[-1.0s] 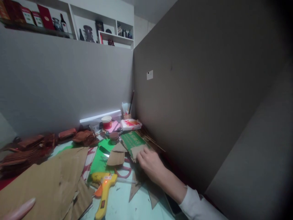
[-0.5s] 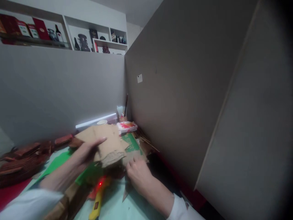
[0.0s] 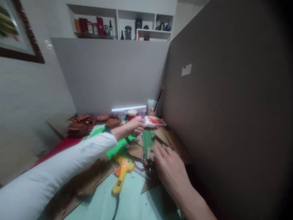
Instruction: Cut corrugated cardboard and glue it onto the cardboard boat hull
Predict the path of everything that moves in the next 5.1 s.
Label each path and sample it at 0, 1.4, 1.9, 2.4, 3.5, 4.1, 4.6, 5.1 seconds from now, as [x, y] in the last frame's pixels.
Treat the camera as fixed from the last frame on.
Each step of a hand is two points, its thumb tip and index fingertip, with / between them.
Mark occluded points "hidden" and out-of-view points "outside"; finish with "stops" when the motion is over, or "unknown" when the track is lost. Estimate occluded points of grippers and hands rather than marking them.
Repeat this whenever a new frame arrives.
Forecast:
large square corrugated cardboard sheet: [92, 177] [53, 162] [24, 175] outside [72, 147] outside hidden hidden
cardboard boat hull: [62, 199] [50, 177] [10, 200] [12, 204] [80, 182] stops
left hand: [149, 122]/[150, 121] [45, 159]/[51, 157] [18, 169]/[28, 167] [25, 167]/[35, 169] [77, 148]/[84, 151] [76, 168]/[89, 165] [57, 165]/[60, 168] [52, 159]/[65, 150]
right hand: [159, 159]/[153, 151] [99, 173]/[100, 169] [93, 169]/[101, 152] [87, 149]/[90, 147] [133, 146]/[136, 141] [132, 148]/[134, 145] [131, 152]/[136, 144] [99, 168]/[107, 154]

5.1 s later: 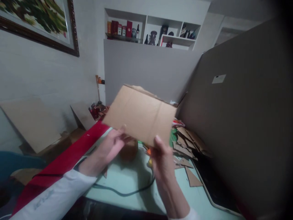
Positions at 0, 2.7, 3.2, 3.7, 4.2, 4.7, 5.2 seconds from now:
large square corrugated cardboard sheet: [141, 115] hidden [124, 117] [125, 118] [124, 118] [120, 114] [117, 113]
red-handled scissors: [163, 145] [163, 145] [163, 145] [165, 135] [174, 122] [166, 123] hidden
green printed cardboard piece: [174, 136] [182, 136] [178, 138] stops
right hand: [158, 135]/[158, 130] [169, 143]/[170, 141] [169, 143]/[167, 145] [164, 134]/[165, 136] [174, 123]/[175, 124] [167, 124]/[167, 123] unknown

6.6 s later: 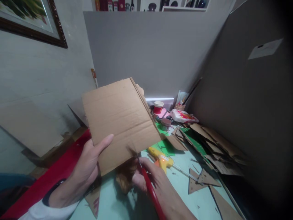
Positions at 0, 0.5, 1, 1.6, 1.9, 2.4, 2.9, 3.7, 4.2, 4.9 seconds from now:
large square corrugated cardboard sheet: [120, 124] [119, 122] [124, 126] [122, 126] [120, 124] [123, 123] [124, 125] [120, 128] [123, 129] [123, 130]
red-handled scissors: [143, 171] [145, 177] [146, 178] [143, 178] [141, 173] [145, 181] [144, 181] [143, 181] [143, 181] [141, 174]
left hand: [115, 136]/[113, 127] [120, 143]/[115, 129] [123, 144]/[117, 129] [121, 144]/[117, 128] [121, 141]/[118, 130] [124, 147]/[120, 131] [125, 149]/[121, 132] [116, 139]/[112, 126] [118, 139]/[113, 127] [118, 137]/[115, 129]
right hand: [129, 175]/[133, 172] [130, 178]/[136, 179] [131, 180]/[137, 182] [135, 178]/[138, 184] [134, 168]/[135, 179] [131, 178]/[136, 186] [135, 174]/[139, 186] [128, 182]/[128, 180] [128, 181]/[128, 186] [131, 169]/[136, 185]

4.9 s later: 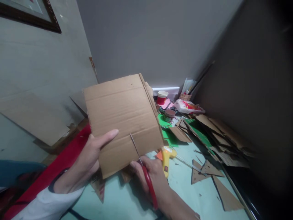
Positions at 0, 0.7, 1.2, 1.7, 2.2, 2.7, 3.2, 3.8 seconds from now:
large square corrugated cardboard sheet: [124, 122] [125, 125] [128, 125] [128, 125] [129, 130] [126, 136] [113, 121] [122, 132]
red-handled scissors: [143, 166] [147, 168] [147, 171] [145, 169] [146, 169] [146, 171] [174, 170] [152, 176]
left hand: [118, 131]/[115, 122] [123, 136]/[118, 123] [126, 144]/[124, 130] [123, 140]/[118, 127] [125, 136]/[123, 129] [115, 132]/[116, 129] [101, 123]/[103, 119] [106, 131]/[105, 124]
right hand: [133, 161]/[138, 176] [134, 170]/[136, 159] [131, 174]/[134, 171] [138, 165]/[140, 182] [144, 172]/[145, 184] [135, 172]/[134, 181] [148, 191]/[146, 174] [139, 181]/[155, 201]

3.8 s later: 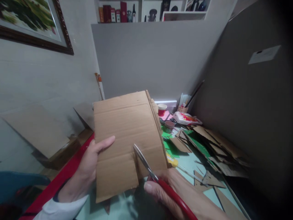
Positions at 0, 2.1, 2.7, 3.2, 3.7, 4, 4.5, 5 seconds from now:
large square corrugated cardboard sheet: [128, 142] [126, 141] [125, 143] [128, 138] [131, 147] [132, 148] [130, 145] [123, 136]
left hand: [115, 140]/[114, 134] [120, 139]/[117, 130] [124, 141]/[122, 133] [127, 146]/[124, 132] [124, 150]/[128, 147] [124, 151]/[130, 149] [123, 150]/[126, 142] [123, 148]/[120, 138]

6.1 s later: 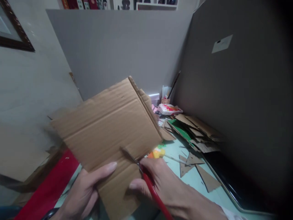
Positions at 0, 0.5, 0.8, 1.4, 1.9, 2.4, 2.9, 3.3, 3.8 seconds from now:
large square corrugated cardboard sheet: [111, 142] [122, 148] [119, 147] [118, 148] [120, 150] [124, 152] [123, 153] [119, 157] [122, 159]
left hand: [117, 160]/[110, 143] [125, 159]/[118, 144] [123, 156]/[121, 146] [113, 146]/[108, 136] [114, 149]/[110, 138] [120, 150]/[114, 138] [115, 144]/[113, 136] [108, 142]/[105, 133] [113, 145]/[109, 136]
right hand: [127, 185]/[145, 183] [134, 178]/[147, 182] [132, 170]/[144, 178] [127, 177]/[140, 174] [127, 182]/[143, 173] [133, 174]/[143, 172] [132, 176]/[144, 174] [126, 187]/[141, 175] [127, 179]/[139, 173]

